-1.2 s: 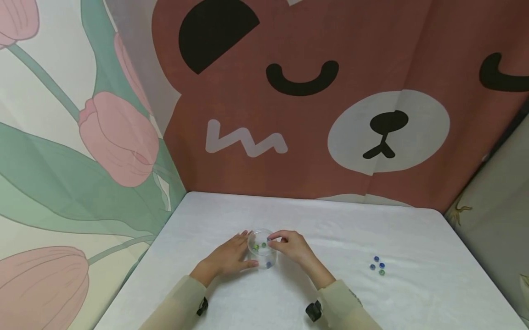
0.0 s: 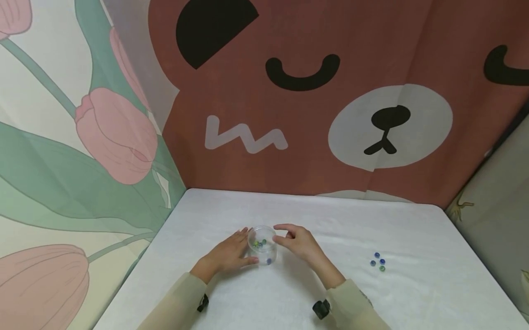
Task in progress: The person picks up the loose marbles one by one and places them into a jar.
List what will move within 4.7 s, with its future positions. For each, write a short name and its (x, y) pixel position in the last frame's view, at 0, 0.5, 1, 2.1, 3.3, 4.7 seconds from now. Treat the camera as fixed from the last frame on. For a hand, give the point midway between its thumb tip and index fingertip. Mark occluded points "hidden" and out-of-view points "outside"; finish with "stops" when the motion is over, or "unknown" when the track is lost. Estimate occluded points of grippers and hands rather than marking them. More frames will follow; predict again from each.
right hand: (275, 233) (289, 234) (304, 235) (337, 238) (374, 251) (383, 264)

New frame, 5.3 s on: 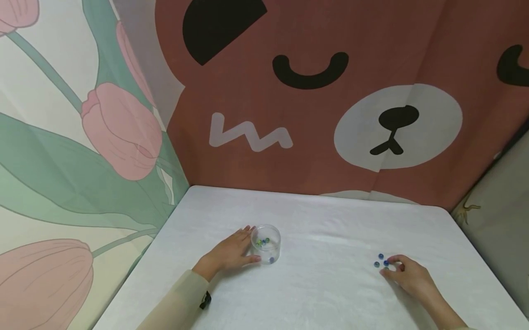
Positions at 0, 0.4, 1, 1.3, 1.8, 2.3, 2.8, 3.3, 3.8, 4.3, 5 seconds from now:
green glass marble: (386, 269) (388, 267) (390, 265) (388, 262) (380, 257) (366, 251) (349, 245) (326, 240) (299, 237) (279, 237) (271, 238)
right hand: (388, 266) (390, 266) (394, 265) (392, 262) (382, 257) (367, 252) (351, 246) (327, 242) (300, 240) (280, 239) (272, 238)

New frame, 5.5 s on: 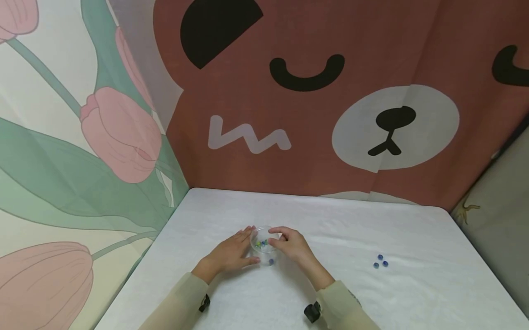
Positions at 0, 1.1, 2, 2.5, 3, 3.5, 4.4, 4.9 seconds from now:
right hand: (271, 237) (305, 238) (340, 243) (361, 245) (379, 250) (384, 255) (387, 258) (389, 262)

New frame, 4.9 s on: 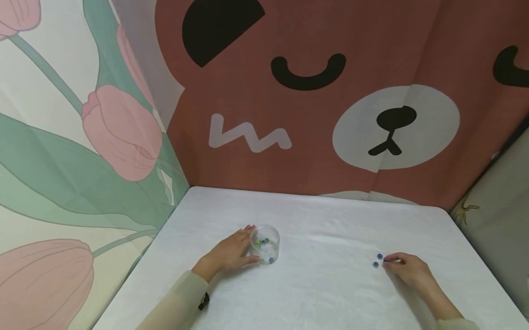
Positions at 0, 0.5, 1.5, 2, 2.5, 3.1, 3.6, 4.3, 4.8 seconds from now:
blue glass marble: (384, 261) (380, 258) (362, 247) (348, 241) (335, 239) (313, 236) (298, 235) (281, 233) (273, 233)
right hand: (388, 261) (385, 256) (363, 246) (350, 241) (336, 240) (313, 238) (299, 237) (283, 235) (274, 235)

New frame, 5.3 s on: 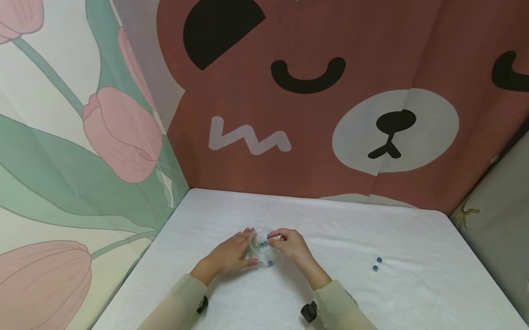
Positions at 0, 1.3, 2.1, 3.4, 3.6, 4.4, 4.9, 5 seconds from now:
blue glass marble: (269, 237) (262, 250) stops
right hand: (270, 239) (286, 235) (306, 239) (345, 243) (353, 244) (376, 251) (381, 253) (381, 253)

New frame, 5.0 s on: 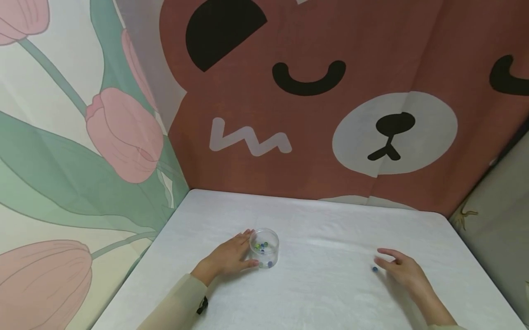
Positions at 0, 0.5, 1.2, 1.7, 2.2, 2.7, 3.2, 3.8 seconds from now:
blue glass marble: (379, 261) (379, 261) (379, 261) (378, 260) (372, 256) (366, 255) (353, 251) (337, 248)
right hand: (381, 254) (382, 258) (379, 262) (379, 261) (373, 256) (365, 254) (352, 250) (338, 247)

